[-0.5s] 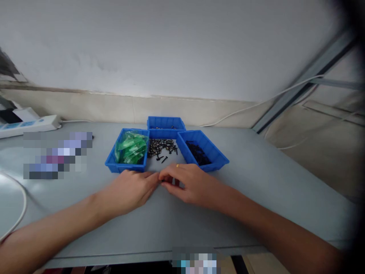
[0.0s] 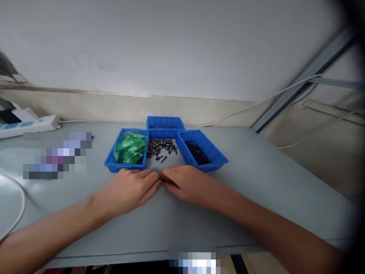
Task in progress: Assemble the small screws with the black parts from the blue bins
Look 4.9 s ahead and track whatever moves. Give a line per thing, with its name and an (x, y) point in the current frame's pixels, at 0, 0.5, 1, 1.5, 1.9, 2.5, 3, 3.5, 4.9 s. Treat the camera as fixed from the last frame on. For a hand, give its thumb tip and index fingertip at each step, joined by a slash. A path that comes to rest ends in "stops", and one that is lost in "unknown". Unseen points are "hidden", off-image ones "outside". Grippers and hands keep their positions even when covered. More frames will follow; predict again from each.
left hand: (159, 184)/(151, 187) (159, 185)/(153, 187) (155, 183)/(153, 186) (156, 181)/(152, 184) (158, 184)/(154, 186) (159, 183)/(154, 187) (155, 183)/(152, 187) (151, 179)/(150, 181) (154, 184)/(147, 187)
right hand: (165, 182)/(167, 185) (169, 183)/(169, 183) (165, 185)/(162, 182) (167, 179)/(168, 181) (166, 182)/(168, 185) (169, 183)/(170, 185) (164, 184)/(164, 181) (167, 180)/(166, 175) (175, 166)/(162, 164)

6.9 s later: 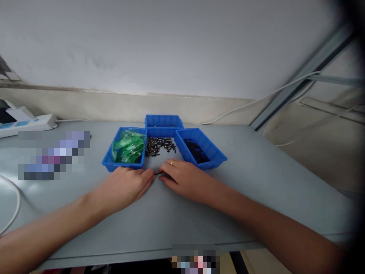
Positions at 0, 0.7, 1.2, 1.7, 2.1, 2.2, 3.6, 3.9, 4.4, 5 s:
left hand: (152, 179)/(146, 183) (151, 180)/(147, 182) (152, 180)/(146, 183) (153, 181)/(147, 184) (154, 182)/(147, 186) (154, 182)/(147, 186) (158, 183)/(157, 181) (158, 184)/(158, 184) (156, 183)/(151, 186) (154, 184)/(148, 186)
right hand: (162, 177)/(162, 178) (161, 177)/(161, 176) (161, 178)/(165, 180) (160, 180)/(166, 182) (160, 179)/(166, 182) (160, 179)/(166, 182) (161, 180)/(164, 182) (161, 182)/(165, 184) (161, 184)/(167, 186) (163, 182)/(167, 183)

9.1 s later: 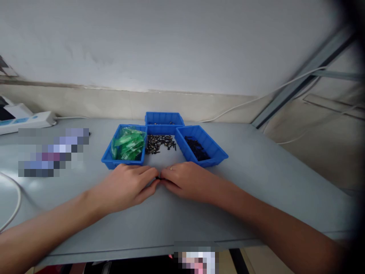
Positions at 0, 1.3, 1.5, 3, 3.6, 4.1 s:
right hand: (163, 182)/(166, 184) (164, 181)/(166, 183) (163, 181)/(165, 183) (164, 175)/(164, 178) (163, 177)/(162, 181) (163, 179)/(168, 181)

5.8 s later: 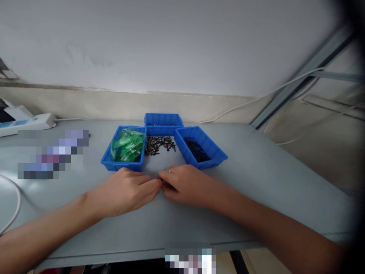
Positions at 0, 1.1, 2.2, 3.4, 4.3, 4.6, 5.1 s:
left hand: (156, 190)/(152, 193) (156, 185)/(148, 189) (154, 184)/(147, 186) (157, 185)/(153, 186) (153, 181)/(146, 183) (157, 185)/(151, 188) (156, 194)/(153, 197)
right hand: (164, 188)/(165, 188) (166, 182)/(168, 184) (161, 183)/(166, 184) (163, 183)/(164, 184) (165, 181)/(165, 179) (166, 182)/(166, 181) (163, 191)/(164, 190)

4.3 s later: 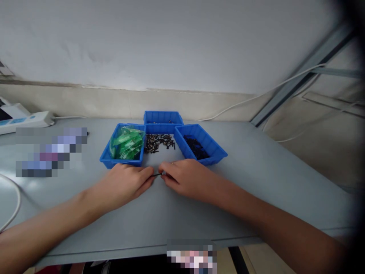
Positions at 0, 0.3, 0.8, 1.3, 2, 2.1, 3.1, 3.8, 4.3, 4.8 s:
small black screw: (158, 174) (160, 177) (161, 183) (158, 177) (158, 175) (158, 176) (158, 177) (161, 180) stops
left hand: (152, 179)/(146, 181) (156, 182)/(151, 185) (156, 191)/(153, 194) (152, 181)/(149, 183) (153, 181)/(148, 183) (153, 181)/(147, 184) (153, 180)/(146, 184) (157, 185)/(155, 185) (155, 184)/(152, 186) (154, 183)/(148, 185)
right hand: (165, 178)/(164, 177) (166, 180)/(165, 178) (162, 189)/(163, 187) (164, 182)/(165, 180) (163, 180)/(164, 178) (163, 180)/(164, 179) (165, 179)/(165, 179) (161, 183)/(164, 184) stops

